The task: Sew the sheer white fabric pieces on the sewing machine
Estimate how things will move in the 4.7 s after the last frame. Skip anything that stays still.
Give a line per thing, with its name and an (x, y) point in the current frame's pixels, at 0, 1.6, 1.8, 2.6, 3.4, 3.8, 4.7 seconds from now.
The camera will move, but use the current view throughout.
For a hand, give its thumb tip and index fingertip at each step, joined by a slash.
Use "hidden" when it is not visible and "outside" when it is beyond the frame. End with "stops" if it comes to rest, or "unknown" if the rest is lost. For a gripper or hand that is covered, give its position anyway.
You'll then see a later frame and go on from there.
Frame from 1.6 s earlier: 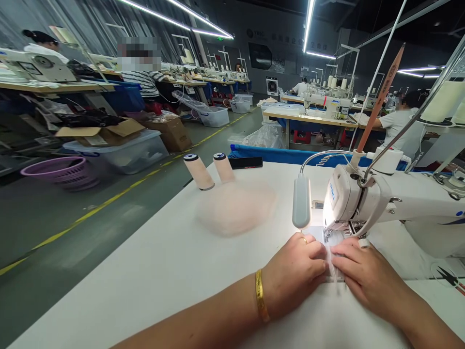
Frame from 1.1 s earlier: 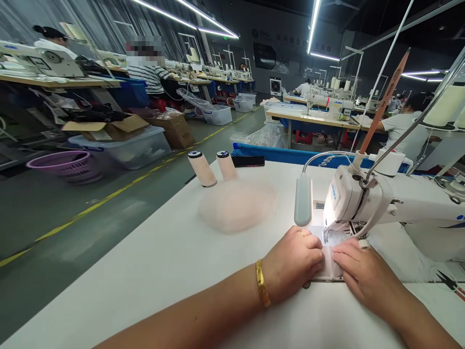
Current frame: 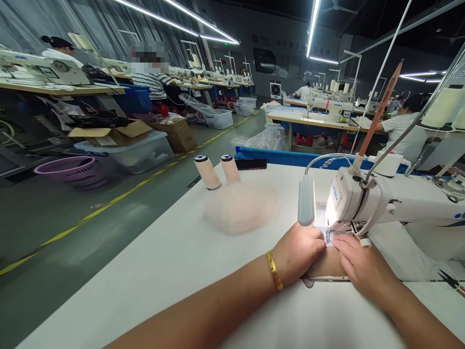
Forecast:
sheer white fabric piece: (328, 239) (310, 267) (318, 272) (333, 263) stops
left hand: (323, 244)/(323, 251) (298, 251)/(296, 252) (304, 254)/(306, 254) (320, 254)/(332, 259) (324, 257)/(342, 255) (323, 255)/(341, 253) (323, 253)/(336, 259)

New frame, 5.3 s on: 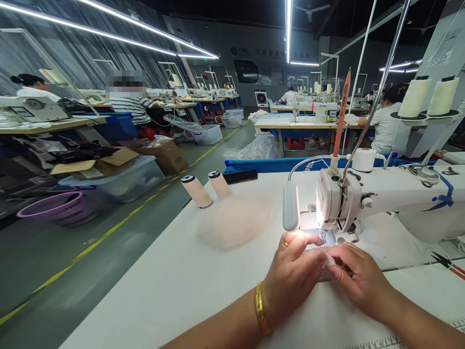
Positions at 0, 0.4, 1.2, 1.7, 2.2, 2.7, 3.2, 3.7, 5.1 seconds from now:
left hand: (315, 254)/(323, 263) (316, 254)/(324, 263) (317, 256)/(324, 264) (319, 255)/(332, 253) (318, 254)/(331, 255) (318, 253)/(329, 258) (315, 254)/(323, 263) (315, 254)/(322, 262) (316, 253)/(328, 255)

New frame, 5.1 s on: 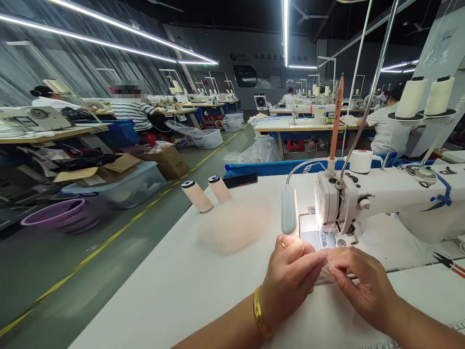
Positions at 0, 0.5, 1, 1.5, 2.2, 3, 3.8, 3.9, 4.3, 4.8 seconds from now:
left hand: (316, 256)/(328, 258) (316, 256)/(325, 262) (315, 257)/(322, 268) (318, 258)/(332, 252) (317, 259)/(330, 251) (315, 256)/(325, 261) (318, 260)/(327, 266) (319, 261)/(326, 268) (319, 261)/(325, 268) (315, 261)/(325, 271)
right hand: (336, 268)/(333, 277) (335, 269)/(332, 277) (335, 272)/(330, 275) (338, 266)/(336, 276) (336, 266)/(335, 277) (335, 267)/(334, 275) (336, 267)/(333, 271) (335, 269)/(329, 265) (335, 266)/(337, 272) (336, 267)/(333, 270)

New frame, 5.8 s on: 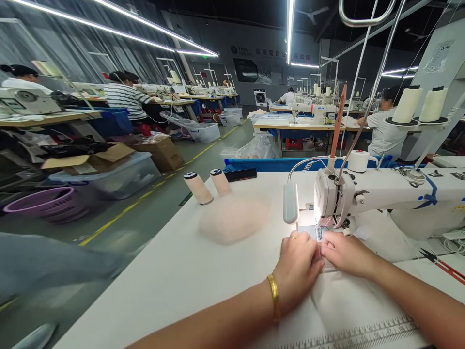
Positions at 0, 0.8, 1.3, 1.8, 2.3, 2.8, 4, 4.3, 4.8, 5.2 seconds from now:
sheer white fabric piece: (325, 267) (326, 263) (328, 260) (324, 251) (327, 238) (324, 252) (323, 245) (322, 243) (317, 239) (320, 243)
left hand: (314, 259)/(314, 262) (321, 265)/(318, 265) (322, 264)/(322, 256) (316, 256)/(325, 252) (319, 247)/(320, 249) (318, 256)/(323, 265) (315, 243)/(316, 250) (314, 243)/(316, 244) (315, 260)/(305, 262) (314, 263)/(311, 265)
right hand: (327, 249)/(330, 254) (333, 250)/(321, 251) (336, 246)/(326, 245) (325, 283)/(325, 266) (336, 239)/(329, 248) (327, 274)/(334, 273) (329, 256)/(324, 253) (330, 254)/(323, 249) (333, 258)/(321, 248) (335, 257)/(325, 261)

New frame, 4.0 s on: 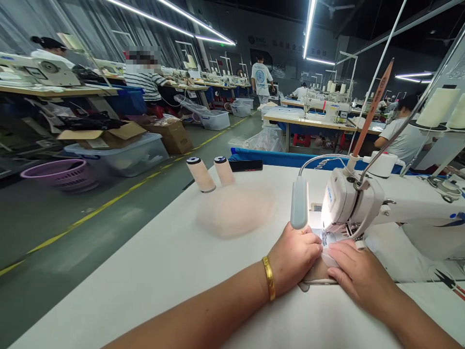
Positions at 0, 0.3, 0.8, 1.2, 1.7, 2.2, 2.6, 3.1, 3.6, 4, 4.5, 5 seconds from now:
sheer white fabric piece: (328, 252) (327, 250) (322, 245) (325, 250) (323, 248) (322, 246) (322, 243) (324, 241) (321, 237) (313, 243) (291, 274) (244, 306)
left hand: (320, 249)/(320, 257) (319, 249)/(321, 251) (318, 268)/(308, 269) (317, 272)/(314, 273) (322, 271)/(324, 273) (323, 270)/(326, 276) (322, 259)/(328, 261) (319, 249)/(320, 257) (309, 243)/(309, 252) (303, 249)/(301, 254) unknown
right hand: (334, 265)/(328, 261) (335, 263)/(327, 256) (339, 269)/(326, 256) (341, 268)/(329, 271) (343, 267)/(331, 273) (341, 263)/(326, 262) (340, 255)/(328, 249) (339, 253)/(328, 246) (337, 266)/(325, 267) (330, 266)/(318, 256) (299, 287)/(294, 253) (247, 292)/(272, 285)

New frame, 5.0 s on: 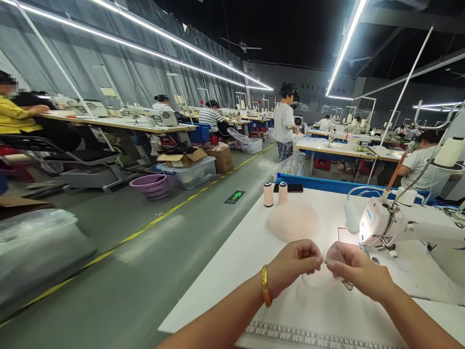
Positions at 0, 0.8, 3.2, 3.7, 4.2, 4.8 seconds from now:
sheer white fabric piece: hidden hidden hidden (410, 259) (425, 277) (379, 303)
left hand: (328, 262)/(319, 263) (322, 279)/(311, 267) (317, 253)/(324, 250) unknown
right hand: (326, 262)/(332, 268) (307, 275)/(322, 278) (354, 304)/(349, 305) (430, 272)/(422, 272) (432, 294)/(423, 298) (387, 294)/(377, 265)

